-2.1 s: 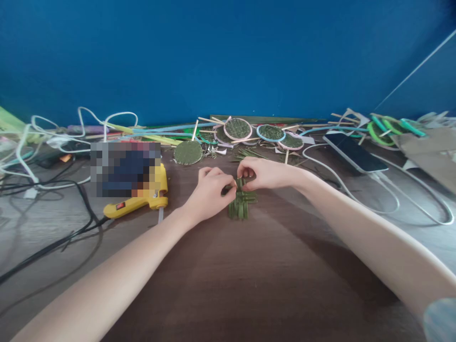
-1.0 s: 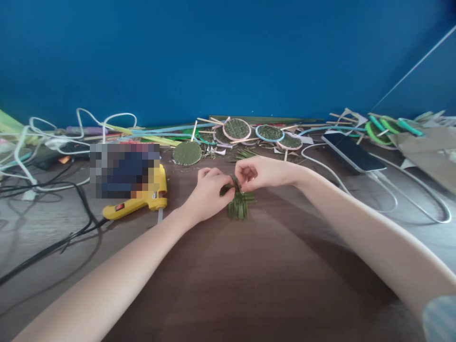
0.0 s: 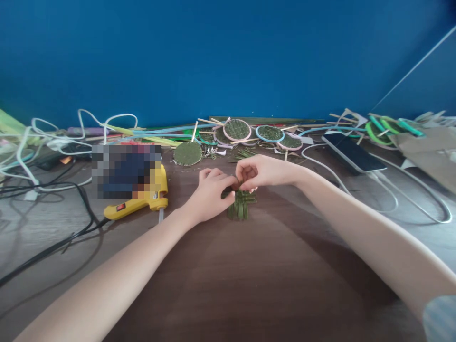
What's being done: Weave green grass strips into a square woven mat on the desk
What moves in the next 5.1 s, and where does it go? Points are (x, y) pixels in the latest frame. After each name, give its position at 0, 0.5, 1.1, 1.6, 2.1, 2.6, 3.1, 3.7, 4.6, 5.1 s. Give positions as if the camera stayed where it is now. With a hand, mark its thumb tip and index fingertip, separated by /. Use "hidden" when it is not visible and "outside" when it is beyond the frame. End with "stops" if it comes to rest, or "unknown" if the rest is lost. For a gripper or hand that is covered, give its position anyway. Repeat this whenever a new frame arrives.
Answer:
right hand: (242, 191)/(242, 183) (244, 186)/(244, 185) (246, 190)/(247, 187) (245, 192)/(247, 188) (246, 192)/(249, 189) (250, 188)/(251, 185) (248, 189)/(253, 187) (241, 183)/(242, 189) (243, 192)/(241, 179) (242, 183)/(243, 178)

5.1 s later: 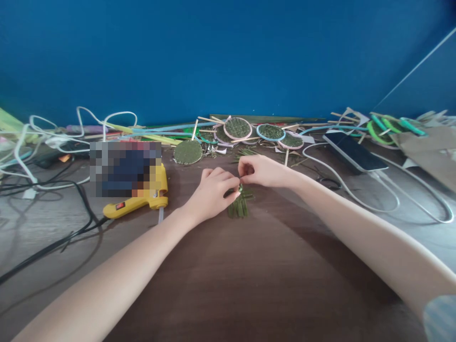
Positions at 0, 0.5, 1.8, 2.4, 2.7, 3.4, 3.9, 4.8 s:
woven green grass mat: (238, 198) (238, 198) (238, 197) (239, 192) (237, 188) stops
left hand: (238, 191)/(234, 196) (238, 191)/(234, 195) (239, 195)/(234, 184) (232, 187)/(236, 187) (223, 181)/(228, 179) (226, 181)/(229, 182) (226, 181)/(230, 181) (230, 183)/(225, 172)

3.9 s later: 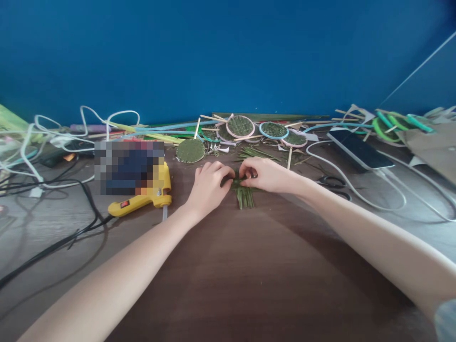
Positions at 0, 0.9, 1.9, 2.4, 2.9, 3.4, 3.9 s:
left hand: (229, 179)/(233, 180) (233, 181)/(228, 170) (235, 185)/(235, 178) stops

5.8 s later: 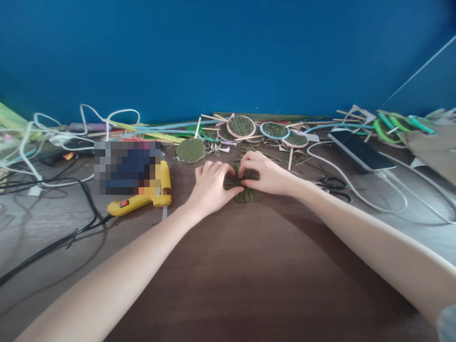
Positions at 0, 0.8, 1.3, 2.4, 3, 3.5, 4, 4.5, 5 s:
woven green grass mat: (241, 182) (238, 180) (239, 181) (240, 181) (245, 194) (247, 198) stops
left hand: (239, 187)/(232, 178) (229, 181)/(229, 174) (238, 188)/(228, 176) (237, 189)/(226, 179) (246, 203)/(235, 189) (234, 177)/(229, 184) (224, 161)/(225, 170) (213, 165)/(213, 173) (216, 165)/(215, 173)
right hand: (244, 180)/(242, 179) (244, 183)/(245, 176) (243, 182)/(242, 178) (264, 158)/(255, 157) (260, 158)/(263, 157) (264, 151)/(262, 152) (266, 150)/(261, 149) (260, 164)/(262, 161) (263, 163)/(262, 157)

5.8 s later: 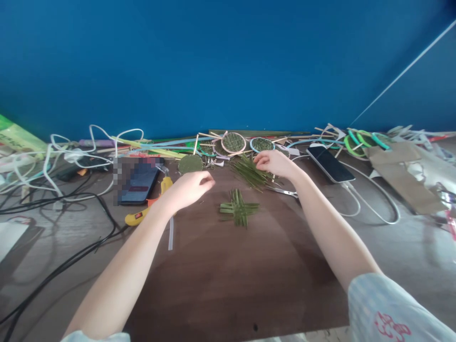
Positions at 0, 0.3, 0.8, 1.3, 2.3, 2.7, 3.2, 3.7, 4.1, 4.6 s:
woven green grass mat: (239, 208) (239, 208) (239, 208) (239, 208) (229, 203) stops
single green grass strip: hidden (255, 168) (251, 167) (239, 181) (246, 182) (242, 184) (236, 188) (231, 192) stops
left hand: (214, 182)/(213, 186) (214, 182)/(212, 186) (215, 181)/(214, 186) (229, 187)/(228, 194) (225, 201)/(217, 186) (225, 203)/(219, 185) (225, 203)/(219, 187) (224, 203)/(220, 185) (225, 205)/(222, 183) (225, 205)/(223, 185)
right hand: (259, 168)/(254, 165) (258, 167)/(255, 166) (253, 162)/(250, 160) (237, 177)/(241, 173) (251, 183)/(252, 183) (247, 184)/(248, 183) (241, 187)/(243, 189) (236, 194)/(239, 193) (239, 197)/(241, 195) (240, 198)/(242, 196)

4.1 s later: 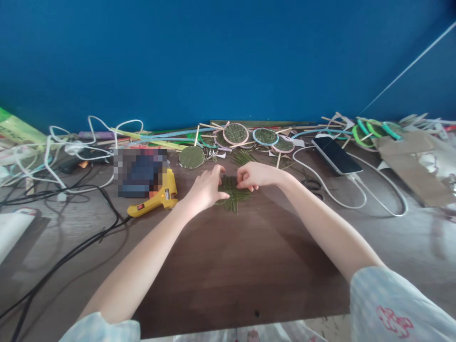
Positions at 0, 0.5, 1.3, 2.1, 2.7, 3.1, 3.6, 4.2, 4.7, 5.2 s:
left hand: (227, 196)/(224, 175) (227, 196)/(225, 177) (223, 186)/(219, 188) (210, 176)/(218, 176) (222, 189)/(222, 188) (225, 187)/(223, 191) (221, 188)/(222, 192) (221, 188)/(217, 196) (222, 188)/(214, 197) (221, 188)/(213, 198)
right hand: (241, 188)/(243, 187) (241, 190)/(243, 188) (241, 190)/(243, 187) (241, 190)/(244, 187) (236, 179)/(235, 179) (227, 171)/(225, 173) (231, 186)/(227, 180) (233, 185)/(228, 181) (234, 184)/(232, 183) (231, 185)/(230, 184)

